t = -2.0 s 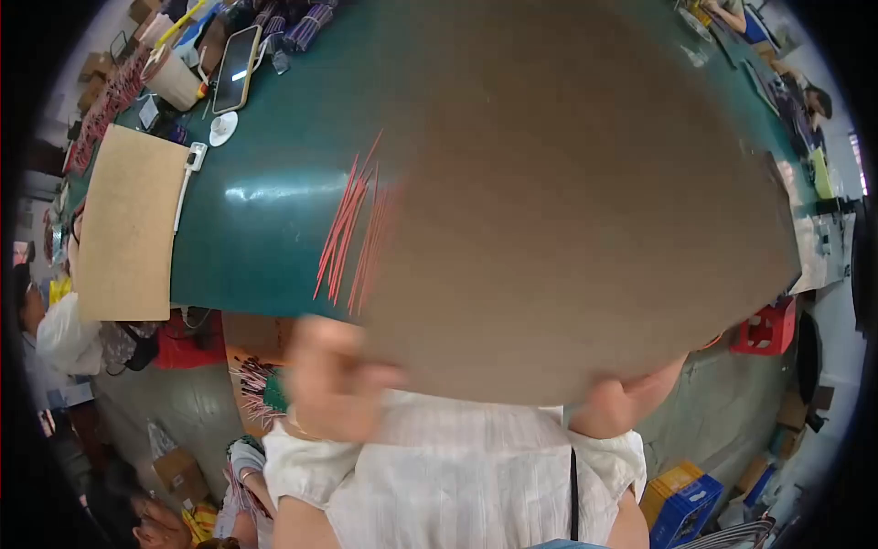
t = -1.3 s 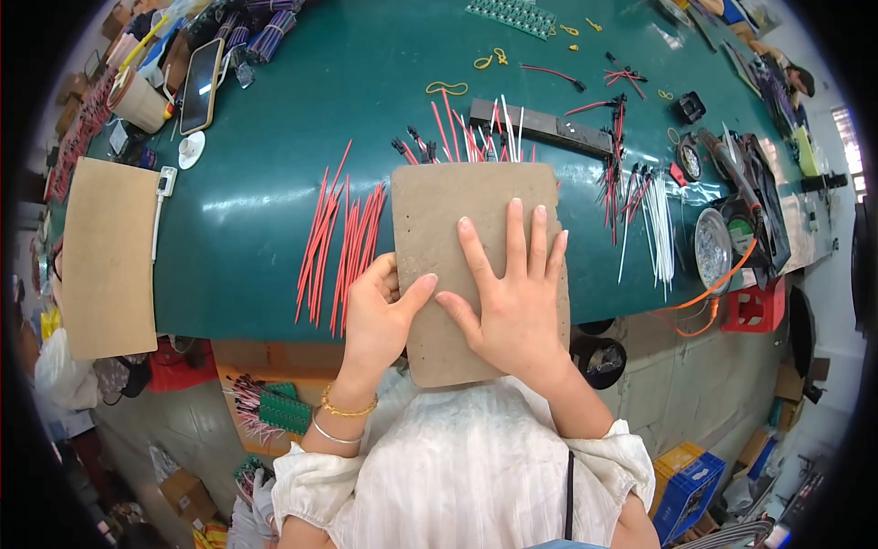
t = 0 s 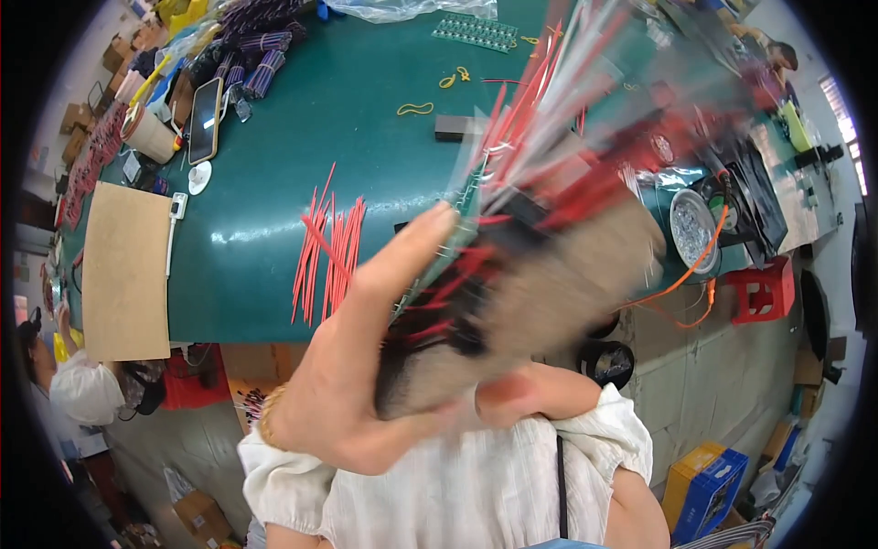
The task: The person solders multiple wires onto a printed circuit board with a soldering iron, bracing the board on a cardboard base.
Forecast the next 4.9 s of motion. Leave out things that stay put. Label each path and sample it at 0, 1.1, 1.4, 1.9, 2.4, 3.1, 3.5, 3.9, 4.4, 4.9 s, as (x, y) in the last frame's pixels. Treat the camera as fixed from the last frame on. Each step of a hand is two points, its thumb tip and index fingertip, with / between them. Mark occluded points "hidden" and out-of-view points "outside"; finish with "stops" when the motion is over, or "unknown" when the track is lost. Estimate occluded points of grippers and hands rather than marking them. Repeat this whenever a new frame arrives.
brown cardboard base: (549, 295) (357, 243) stops
green circuit board with wires: (446, 247) (445, 278) (447, 285) (448, 286) (440, 270) (434, 266) stops
dark metal bar: (460, 129) (539, 95) (515, 187) stops
grey-handled soldering iron: (708, 152) (708, 152) (708, 152) (708, 152) (708, 152) (708, 152) (708, 152) (708, 152) (746, 193) (586, 300)
thin solder wire: hidden hidden hidden hidden hidden (542, 447) (659, 407) (551, 334) (440, 260) (462, 264)
left hand: (458, 375)/(432, 217) (511, 369)/(532, 283) (512, 365)/(512, 273) (510, 358)/(514, 277) (507, 342)/(499, 253) (485, 456)/(501, 435) (295, 415)/(295, 408) (431, 380)/(453, 364) (405, 286)/(396, 278) (434, 294)/(433, 277)
right hand: (487, 361)/(470, 218) (527, 90)/(523, 70) (551, 203)/(514, 187) (548, 206)/(508, 191) (597, 327)/(593, 304) (565, 432)/(576, 425) (696, 402)/(706, 392) (602, 276)/(594, 253) (745, 167)/(723, 173) (576, 284)/(607, 283)

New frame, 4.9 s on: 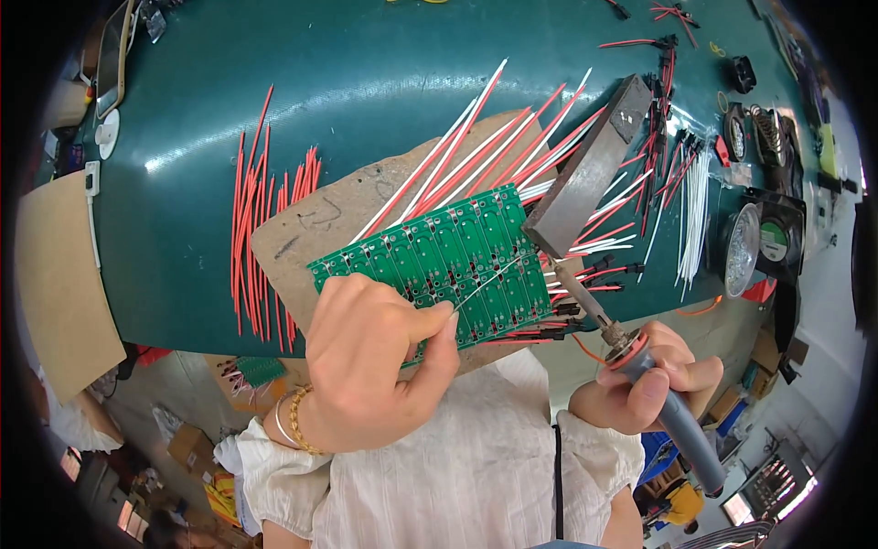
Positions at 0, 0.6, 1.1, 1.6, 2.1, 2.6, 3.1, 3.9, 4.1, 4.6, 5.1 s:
grey-handled soldering iron: (642, 371) (635, 357) (642, 355) (651, 381) (623, 399) (610, 401) (621, 381) (628, 367) (612, 361) (685, 308) (676, 213)
thin solder wire: (483, 287) (492, 282) (506, 286) (518, 318) (528, 318) (515, 322) (507, 288) (500, 272) (504, 264) (490, 222) (508, 196)
left hand: (435, 324)/(438, 319) (445, 309)/(451, 300) (460, 309)/(469, 302) (469, 340)/(478, 330) (479, 341)/(494, 329) (465, 346)/(484, 326) (461, 310)/(478, 297) (460, 291)/(471, 275) (460, 287)/(473, 265) (449, 232)/(458, 228) (467, 203)/(467, 199)
right hand: (647, 376)/(674, 361) (633, 362)/(671, 348) (644, 366)/(676, 348) (673, 383)/(680, 378) (634, 411)/(649, 403) (622, 410)/(636, 403) (640, 392)/(649, 387) (647, 379)/(657, 371) (597, 375)/(644, 357) (718, 312)/(722, 304) (684, 192)/(692, 183)

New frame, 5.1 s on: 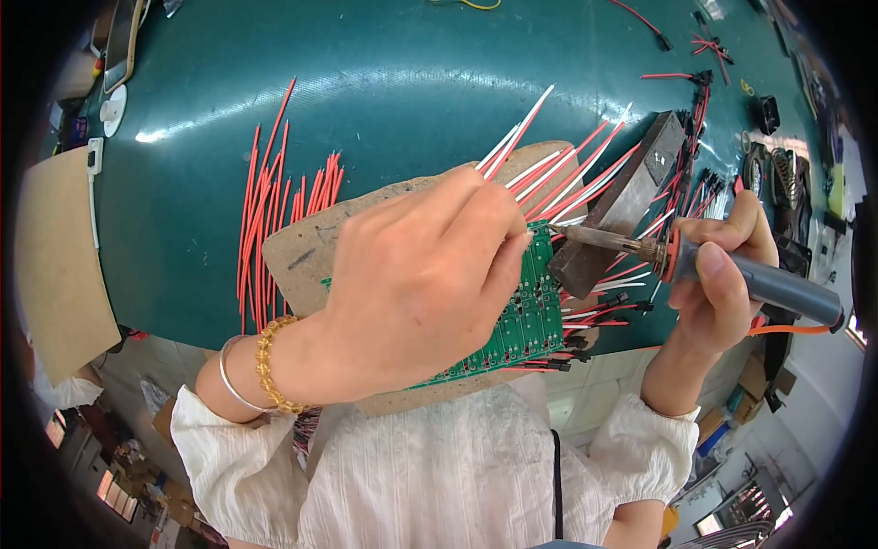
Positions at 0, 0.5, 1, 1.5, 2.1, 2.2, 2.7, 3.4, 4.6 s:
grey-handled soldering iron: (693, 259) (715, 230) (698, 193) (737, 275) (646, 337) (635, 349) (616, 350) (620, 410) (607, 413)
thin solder wire: (538, 231) (526, 236) (512, 242) (498, 248) (519, 246) (516, 246) (498, 247) (505, 315) (512, 317)
left hand: (495, 232)/(497, 231) (500, 245)/(503, 246) (508, 249)/(509, 251) (466, 256)/(467, 254) (492, 250)/(489, 251) (487, 257)/(489, 256) (458, 250)/(464, 247) (457, 320)/(467, 312) (474, 328)/(493, 325)
right hand: (706, 247)/(714, 237) (730, 207)/(740, 198) (701, 165)/(713, 161) (770, 256)/(761, 266) (653, 328)/(676, 335) (642, 344)/(667, 349) (647, 350)/(656, 356) (651, 415)/(654, 415) (610, 419)/(644, 410)

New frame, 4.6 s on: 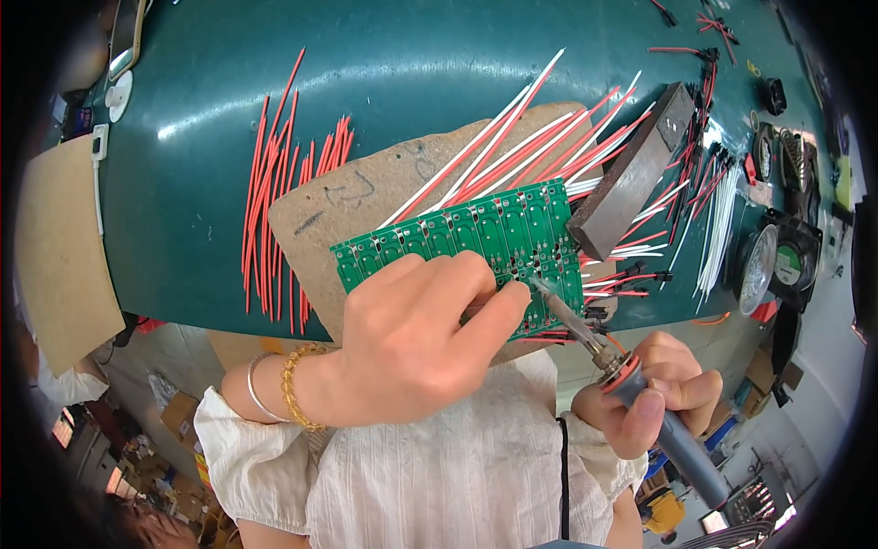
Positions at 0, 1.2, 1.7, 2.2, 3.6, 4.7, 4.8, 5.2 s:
grey-handled soldering iron: (631, 386) (605, 423) (594, 427) (610, 403) (634, 391) (622, 354) (607, 347) (593, 345)
thin solder wire: (530, 284) (514, 340) (516, 328) (507, 299) (454, 254) (443, 229) (457, 226) (469, 239)
left hand: (489, 298)/(511, 292) (472, 340)/(485, 336) (458, 345)/(487, 336) (464, 308)/(476, 301) (418, 267)/(428, 264) (412, 245)/(418, 231) (420, 239)/(420, 228) (429, 246)/(436, 237)
right hand: (635, 391)/(668, 384) (622, 435)/(634, 429) (608, 443)/(622, 433) (631, 415)/(642, 409) (656, 401)/(667, 396) (648, 360)/(669, 357) (610, 359)/(657, 348) (593, 343)/(640, 337)

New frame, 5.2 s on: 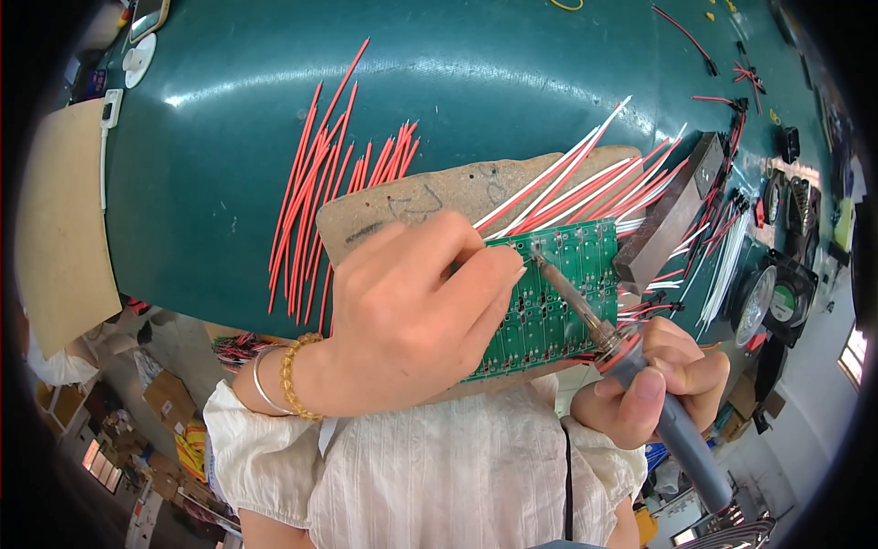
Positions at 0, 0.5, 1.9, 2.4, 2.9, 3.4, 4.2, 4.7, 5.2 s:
grey-handled soldering iron: (630, 369) (626, 415) (619, 412) (613, 444) (601, 455) (580, 447) (596, 420) (605, 436) (637, 443)
thin solder wire: (527, 264) (528, 317) (538, 321) (537, 364) (510, 365) (521, 352) (514, 328) (522, 356) (486, 348)
left hand: (484, 264)/(498, 259) (487, 322)/(500, 320) (494, 335)/(514, 334) (496, 365)/(514, 366) (471, 374)/(489, 367) (469, 361)/(496, 363) (473, 326)/(487, 332) (476, 361)/(500, 360) (435, 366)/(469, 357)
right hand: (633, 368)/(667, 364) (652, 428)/(652, 424) (618, 422)/(653, 412) (632, 453)/(636, 447) (613, 464)/(625, 457) (584, 458)/(608, 452) (622, 433)/(629, 425) (619, 452)/(635, 441) (656, 452)/(661, 440)

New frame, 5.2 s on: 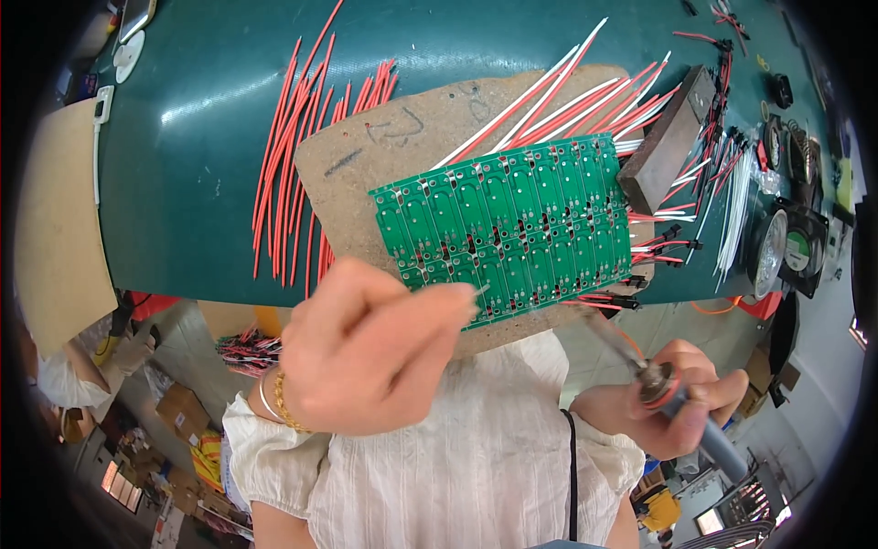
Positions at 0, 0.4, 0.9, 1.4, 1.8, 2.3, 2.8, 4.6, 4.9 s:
grey-handled soldering iron: (667, 398) (633, 371) (628, 368) (632, 363) (590, 383) (629, 328) (633, 298) (593, 365) (608, 363)
thin solder wire: (483, 290) (506, 253) (510, 253) (511, 244) (508, 248) (479, 189) (498, 192) (492, 249) (493, 250)
left hand: (428, 319)/(463, 296) (463, 269)/(465, 260) (467, 259)/(475, 254) (464, 258)/(478, 240) (440, 277)/(465, 252) (447, 212)/(441, 199) (457, 213)/(468, 192) (457, 263)/(463, 251) (448, 273)/(467, 254)
right hand: (690, 405)/(692, 393) (612, 386)/(669, 372) (637, 378)/(661, 371) (646, 371)/(666, 365) (575, 380)/(631, 384) (641, 332)/(673, 337) (634, 295)/(684, 288) (599, 376)/(637, 365) (600, 370)/(651, 361)

